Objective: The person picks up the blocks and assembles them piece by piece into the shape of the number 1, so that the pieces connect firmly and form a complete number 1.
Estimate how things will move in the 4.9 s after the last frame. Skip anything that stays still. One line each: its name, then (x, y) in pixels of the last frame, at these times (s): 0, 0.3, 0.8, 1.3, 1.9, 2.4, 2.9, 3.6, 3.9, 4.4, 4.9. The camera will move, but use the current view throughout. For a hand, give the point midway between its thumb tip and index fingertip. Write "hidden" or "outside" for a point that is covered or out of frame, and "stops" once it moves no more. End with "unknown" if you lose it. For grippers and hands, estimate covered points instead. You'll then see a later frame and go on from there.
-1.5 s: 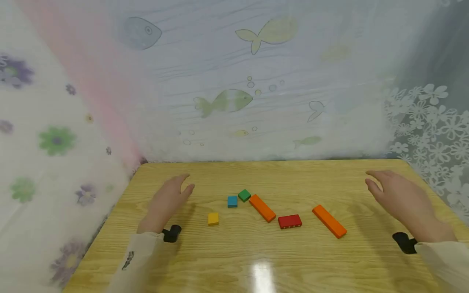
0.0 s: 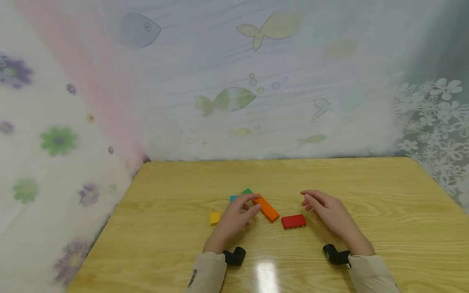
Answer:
long orange block: (266, 208) (266, 208) (268, 212) (270, 221) (267, 228) (267, 235) (267, 242) (270, 245) stops
red block: (293, 221) (293, 221) (293, 223) (296, 225) (294, 225) (294, 221) (290, 221) (283, 225) (279, 224) (274, 224) (272, 228)
left hand: (258, 201) (262, 203) (262, 205) (259, 221) (258, 227) (257, 233) (256, 240) (258, 243) stops
right hand: (300, 195) (292, 203) (287, 216) (285, 222) (285, 219) (283, 213) (282, 213) (276, 218) (273, 218) (269, 219) (266, 223)

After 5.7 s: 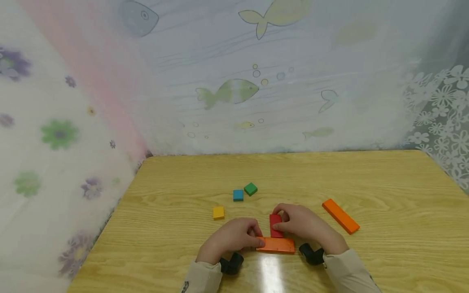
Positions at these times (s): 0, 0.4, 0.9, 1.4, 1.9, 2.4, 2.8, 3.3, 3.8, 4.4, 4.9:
right hand: (270, 222) (271, 221) (270, 220) (270, 219) (273, 215) (286, 203) (292, 201) (302, 195) (314, 190) (320, 198) (323, 204)

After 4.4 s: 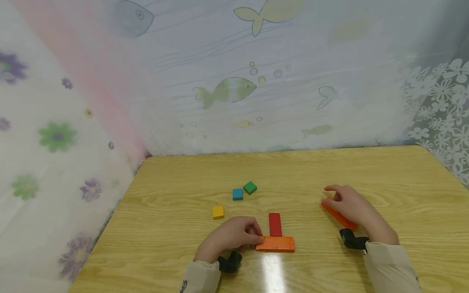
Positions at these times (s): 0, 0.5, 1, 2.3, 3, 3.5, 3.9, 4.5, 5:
long orange block: (339, 215) (337, 217) (327, 216) (310, 213) (303, 204) (295, 196) (292, 195) (288, 195) (285, 197)
right hand: (320, 196) (323, 202) (315, 201) (303, 202) (296, 192) (293, 184) (290, 184) (287, 184) (283, 186)

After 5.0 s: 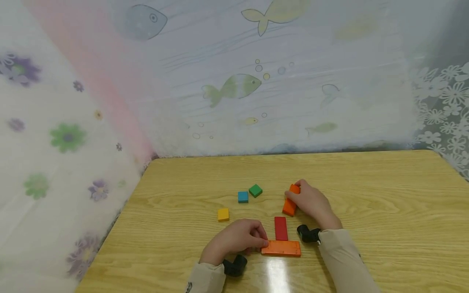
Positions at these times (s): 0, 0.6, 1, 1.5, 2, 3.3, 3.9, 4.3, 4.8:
long orange block: (292, 200) (290, 201) (285, 200) (282, 201) (279, 202) stops
right hand: (288, 189) (287, 190) (283, 189) (280, 190) stops

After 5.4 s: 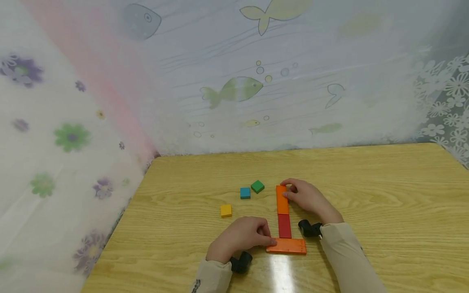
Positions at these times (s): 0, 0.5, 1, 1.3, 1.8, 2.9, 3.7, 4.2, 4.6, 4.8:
right hand: (279, 189) (277, 191) (277, 194) (278, 191) (282, 186) (272, 174) (255, 187) unknown

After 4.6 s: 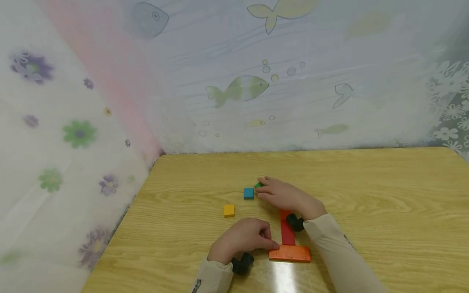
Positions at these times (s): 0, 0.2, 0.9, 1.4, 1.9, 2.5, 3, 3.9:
small green block: (260, 186) (261, 186) (270, 179) (273, 179) (282, 175) (282, 177) stops
right hand: (255, 194) (256, 194) (263, 185) (267, 185) (275, 180) (280, 181) (279, 178) (277, 179)

